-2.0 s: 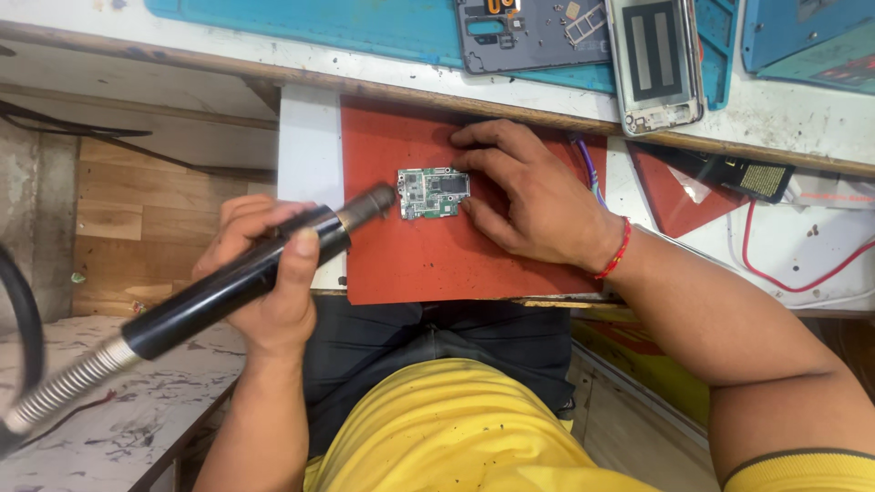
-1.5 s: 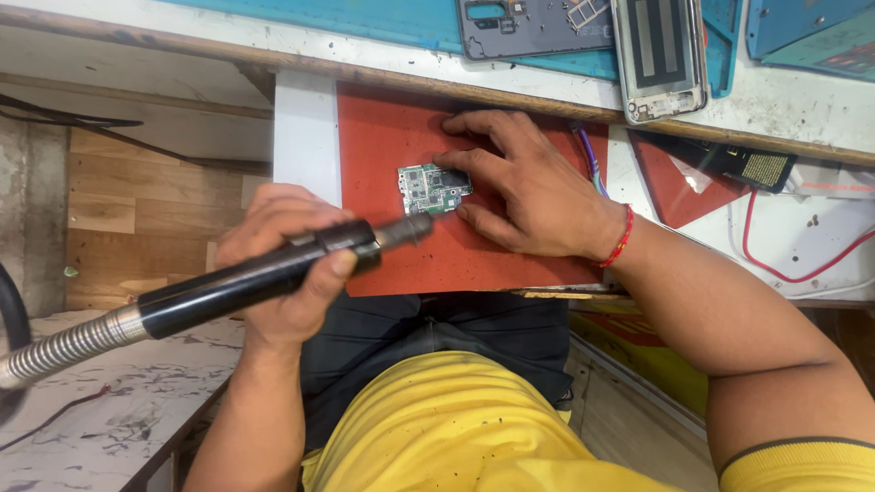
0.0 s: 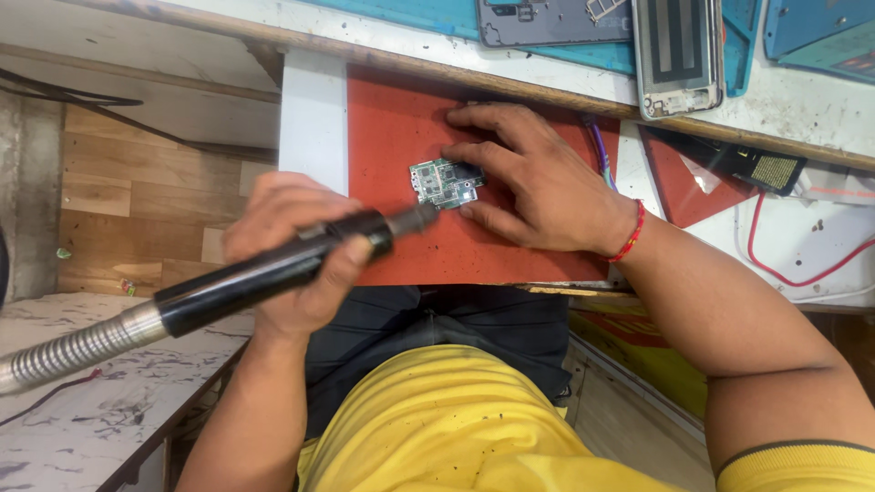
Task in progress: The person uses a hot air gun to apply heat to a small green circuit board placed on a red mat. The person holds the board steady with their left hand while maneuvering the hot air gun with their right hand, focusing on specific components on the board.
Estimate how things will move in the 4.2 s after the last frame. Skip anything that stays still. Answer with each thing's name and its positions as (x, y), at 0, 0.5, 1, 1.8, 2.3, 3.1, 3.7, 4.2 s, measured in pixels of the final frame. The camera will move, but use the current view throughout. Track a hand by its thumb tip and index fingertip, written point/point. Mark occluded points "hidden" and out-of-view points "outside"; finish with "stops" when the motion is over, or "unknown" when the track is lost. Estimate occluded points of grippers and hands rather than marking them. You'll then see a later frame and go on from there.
black hot air gun: (257, 277) (246, 278) (226, 280) (239, 275) (250, 281) (261, 272) (262, 272) (278, 279)
small green circuit board: (447, 183) (445, 181) (442, 183) (444, 182) (440, 177) (439, 181) (430, 183) (430, 185)
left hand: (364, 238)/(348, 214) (351, 234)/(336, 209) (322, 238)/(309, 208) (338, 229)/(317, 204) (357, 237)/(330, 206) (368, 225)/(336, 192) (375, 239)/(344, 200) (393, 263)/(362, 206)
right hand: (468, 213)/(450, 151) (469, 209)/(450, 150) (480, 204)/(454, 154) (476, 207)/(453, 152) (468, 205)/(451, 142) (480, 188)/(455, 142) (471, 194)/(451, 145) (472, 194)/(454, 148)

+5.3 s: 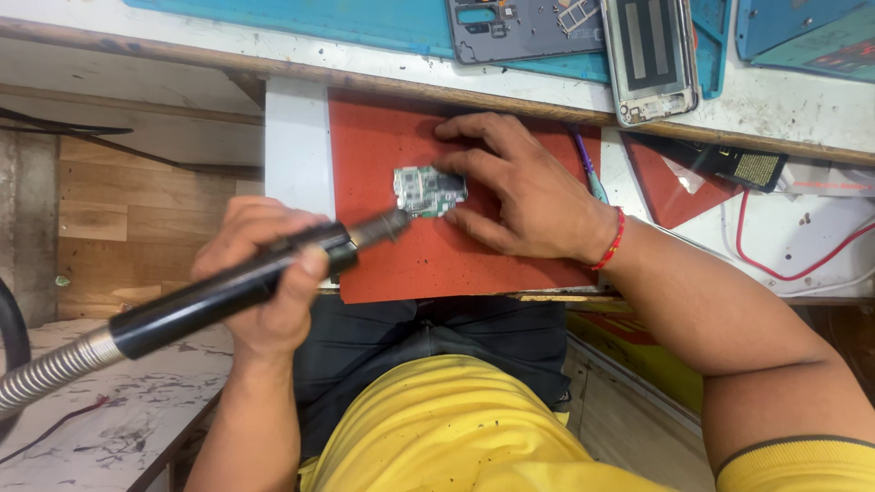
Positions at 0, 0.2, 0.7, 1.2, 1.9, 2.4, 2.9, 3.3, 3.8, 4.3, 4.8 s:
black hot air gun: (219, 295) (215, 293) (250, 303) (250, 304) (242, 308) (245, 308) (236, 302) (248, 310) (236, 306) (223, 295) (237, 300)
left hand: (316, 246)/(306, 230) (312, 242)/(298, 219) (357, 263)/(334, 232) (351, 251)/(323, 222) (354, 269)/(330, 232) (351, 263)/(331, 234) (337, 252)/(313, 228) (357, 272)/(332, 238) (341, 255)/(321, 233) (319, 243)/(301, 227) (334, 244)/(309, 222)

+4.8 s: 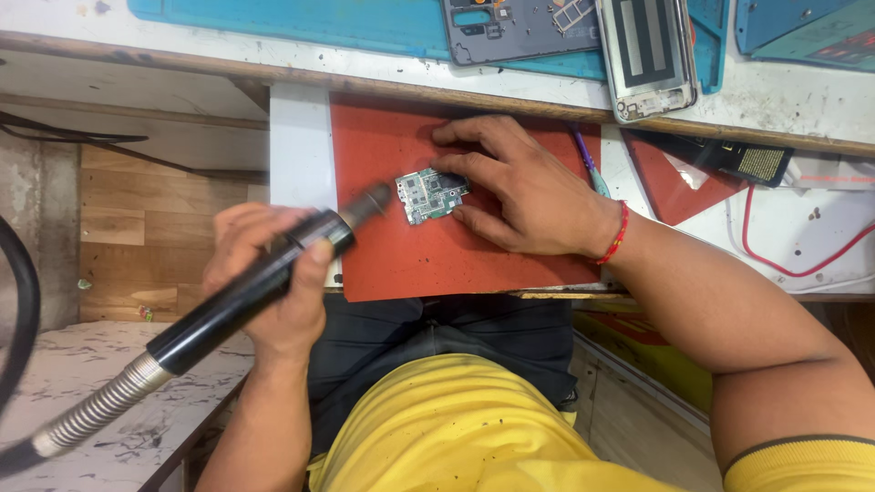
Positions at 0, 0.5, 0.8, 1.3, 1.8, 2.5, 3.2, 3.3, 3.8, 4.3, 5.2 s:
black hot air gun: (239, 301) (231, 289) (240, 300) (252, 305) (253, 312) (257, 312) (240, 312) (225, 303) (219, 300) (246, 289) (235, 280)
small green circuit board: (432, 194) (430, 191) (426, 187) (424, 186) (424, 188) (420, 190) (420, 192) (421, 191) (420, 193) (415, 191) (410, 195)
left hand: (333, 245)/(309, 224) (310, 227)/(285, 210) (336, 251)/(313, 228) (345, 263)/(324, 236) (355, 273)/(330, 237) (358, 274)/(332, 242) (331, 259)/(306, 227) (318, 247)/(292, 223) (296, 234)/(275, 220) (349, 247)/(324, 221) (328, 221)/(300, 201)

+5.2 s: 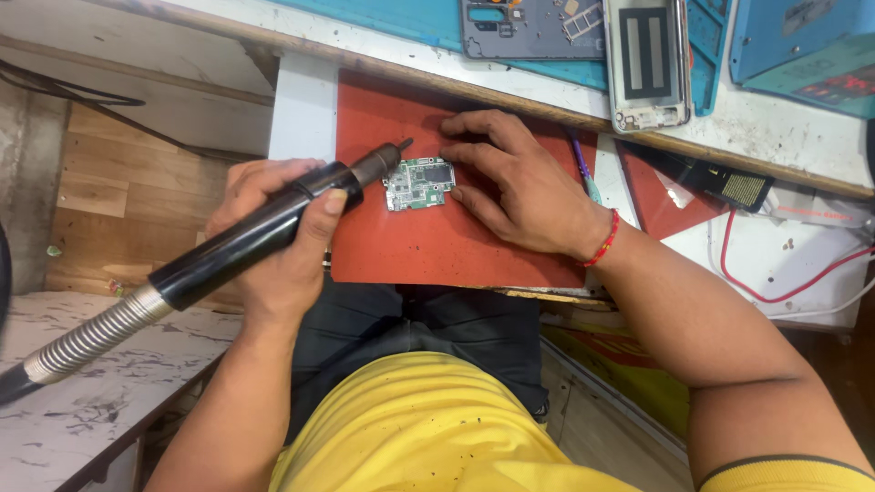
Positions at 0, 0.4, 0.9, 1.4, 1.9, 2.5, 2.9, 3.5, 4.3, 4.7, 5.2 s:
black hot air gun: (243, 243) (265, 248) (248, 259) (218, 257) (235, 258) (259, 265) (249, 258) (237, 258) (237, 259) (249, 266) (260, 265)
small green circuit board: (418, 183) (423, 176) (433, 177) (438, 179) (434, 179) (434, 177) (434, 177) (432, 173) (429, 181) (425, 175) (426, 175)
left hand: (341, 195)/(314, 175) (367, 210)/(337, 187) (349, 218)/(328, 197) (315, 213)/(304, 195) (338, 219)/(319, 198) (368, 244)/(347, 214) (349, 229)/(331, 205) (327, 210)/(308, 187) (342, 215)/(320, 199) (345, 219)/(319, 196) (358, 222)/(332, 193)

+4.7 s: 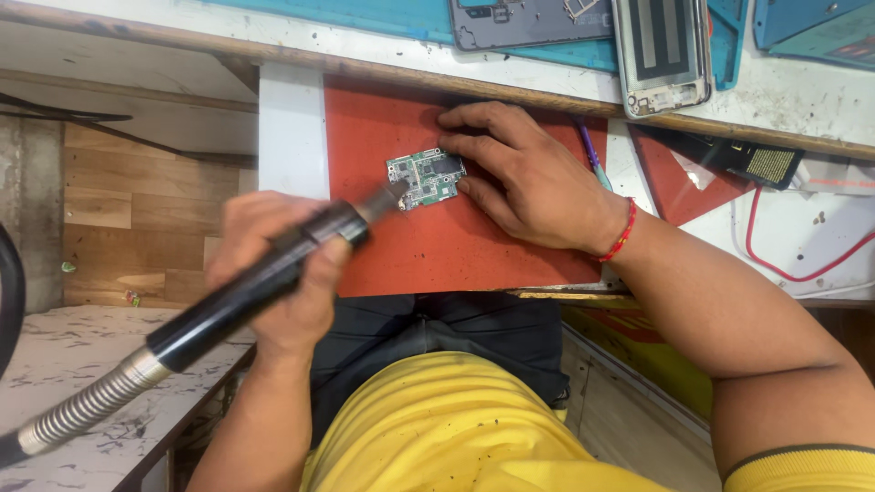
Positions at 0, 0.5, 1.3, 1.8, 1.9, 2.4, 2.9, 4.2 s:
black hot air gun: (246, 295) (257, 294) (237, 286) (218, 280) (243, 292) (233, 296) (232, 289) (228, 289)
left hand: (344, 237)/(314, 213) (357, 241)/(328, 209) (324, 228)/(296, 200) (328, 228)/(309, 208) (344, 246)/(323, 215) (336, 248)/(320, 219) (337, 243)/(318, 218) (323, 230)/(294, 206)
right hand: (466, 189)/(444, 139) (462, 187)/(449, 138) (464, 200)/(455, 157) (453, 212)/(437, 128) (456, 219)/(432, 147) (462, 209)/(443, 149) (462, 203)/(444, 147) (467, 201)/(438, 146)

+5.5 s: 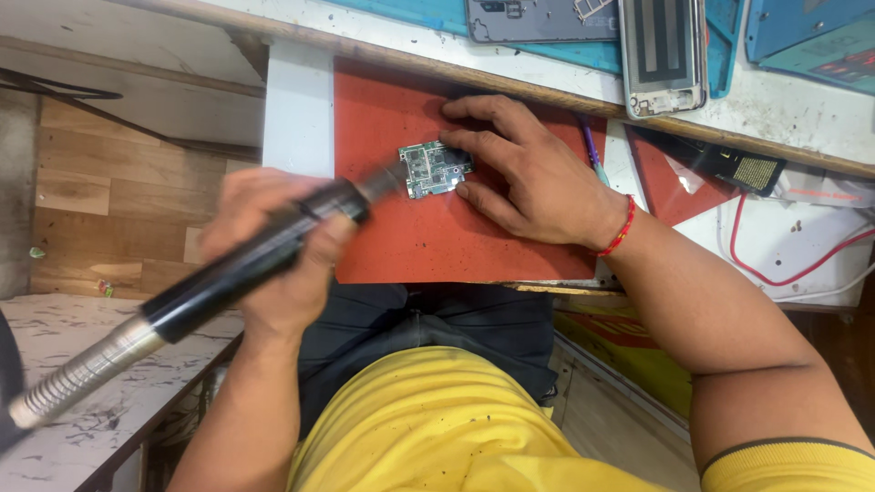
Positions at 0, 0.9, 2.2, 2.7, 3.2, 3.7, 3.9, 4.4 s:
black hot air gun: (242, 269) (236, 265) (232, 266) (230, 265) (221, 266) (226, 266) (240, 266) (241, 269)
left hand: (347, 218)/(317, 190) (347, 218)/(319, 195) (349, 219)/(319, 191) (328, 207)/(298, 183) (308, 217)/(283, 190) (318, 211)/(289, 186) (345, 213)/(316, 189) (344, 219)/(314, 187)

